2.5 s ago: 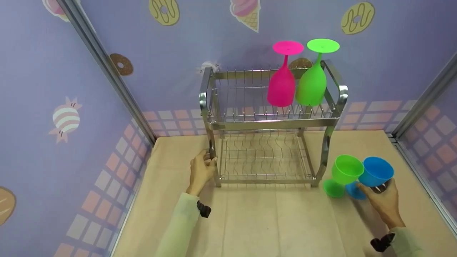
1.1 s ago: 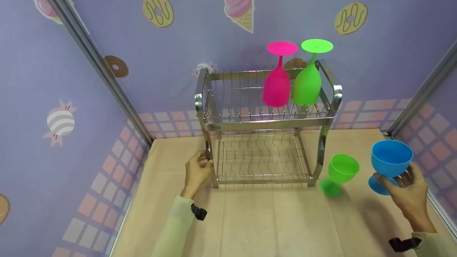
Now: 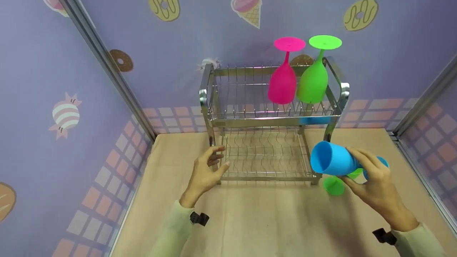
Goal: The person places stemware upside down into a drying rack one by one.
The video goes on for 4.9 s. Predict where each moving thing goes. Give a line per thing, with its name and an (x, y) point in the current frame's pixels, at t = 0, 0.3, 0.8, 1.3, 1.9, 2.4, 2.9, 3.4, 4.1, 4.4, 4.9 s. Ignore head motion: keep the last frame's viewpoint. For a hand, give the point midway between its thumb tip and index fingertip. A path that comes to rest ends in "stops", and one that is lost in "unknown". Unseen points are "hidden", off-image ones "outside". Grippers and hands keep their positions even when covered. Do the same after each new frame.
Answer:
blue plastic wine glass: (341, 161) (330, 161) (300, 166) (291, 168) (292, 167) (290, 161) (292, 162) (294, 160) (288, 132) (280, 113) (266, 84)
left hand: (225, 153) (236, 154) (260, 163) (272, 165) (270, 163) (266, 164) (270, 167) (270, 166) (229, 156) (214, 153) (212, 150)
right hand: (340, 161) (329, 161) (301, 166) (290, 168) (294, 169) (300, 168) (298, 154) (297, 150) (292, 122) (281, 103) (263, 71)

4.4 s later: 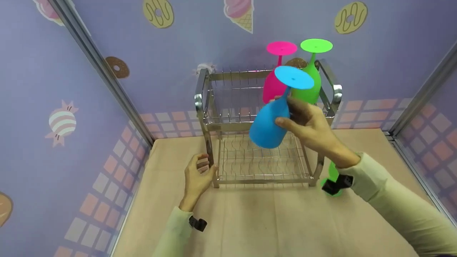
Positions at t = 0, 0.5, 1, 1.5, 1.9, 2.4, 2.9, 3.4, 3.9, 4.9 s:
blue plastic wine glass: (273, 116) (259, 87) (252, 73) (247, 72) (246, 75) (245, 81) stops
right hand: (274, 106) (255, 75) (247, 63) (242, 62) (242, 67) (239, 72) (242, 71) (247, 72) (269, 84) (343, 123)

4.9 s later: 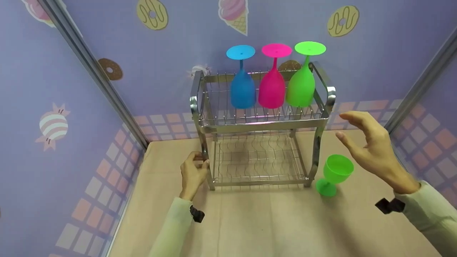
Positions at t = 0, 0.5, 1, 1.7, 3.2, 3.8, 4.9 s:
green plastic wine glass: (336, 174) (336, 174) (336, 174) (336, 174) (342, 174) (340, 169) (311, 165)
left hand: (205, 156) (204, 156) (204, 156) (205, 156) (205, 156) (205, 158) (236, 163)
right hand: (337, 124) (361, 134) (361, 156) (342, 172) (339, 174) (337, 168) (309, 165)

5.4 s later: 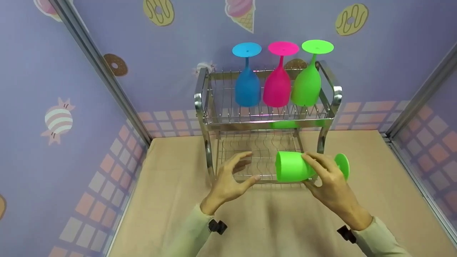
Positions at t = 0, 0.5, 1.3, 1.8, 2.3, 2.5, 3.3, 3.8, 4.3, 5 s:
green plastic wine glass: (301, 167) (291, 168) (286, 168) (287, 162) (286, 160) (287, 161) (287, 159) (285, 139) (267, 121) (236, 78)
left hand: (254, 162) (265, 164) (264, 166) (260, 164) (260, 166) (262, 167) (262, 167) (233, 164) (211, 162) (209, 160)
right hand: (301, 166) (290, 166) (288, 168) (296, 171) (293, 159) (291, 155) (290, 150) (287, 130) (265, 112) (229, 71)

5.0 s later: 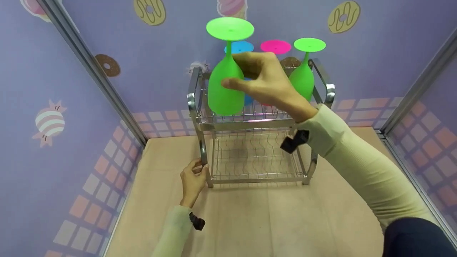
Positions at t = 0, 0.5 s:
green plastic wine glass: (227, 78) (211, 61)
right hand: (221, 70) (202, 53)

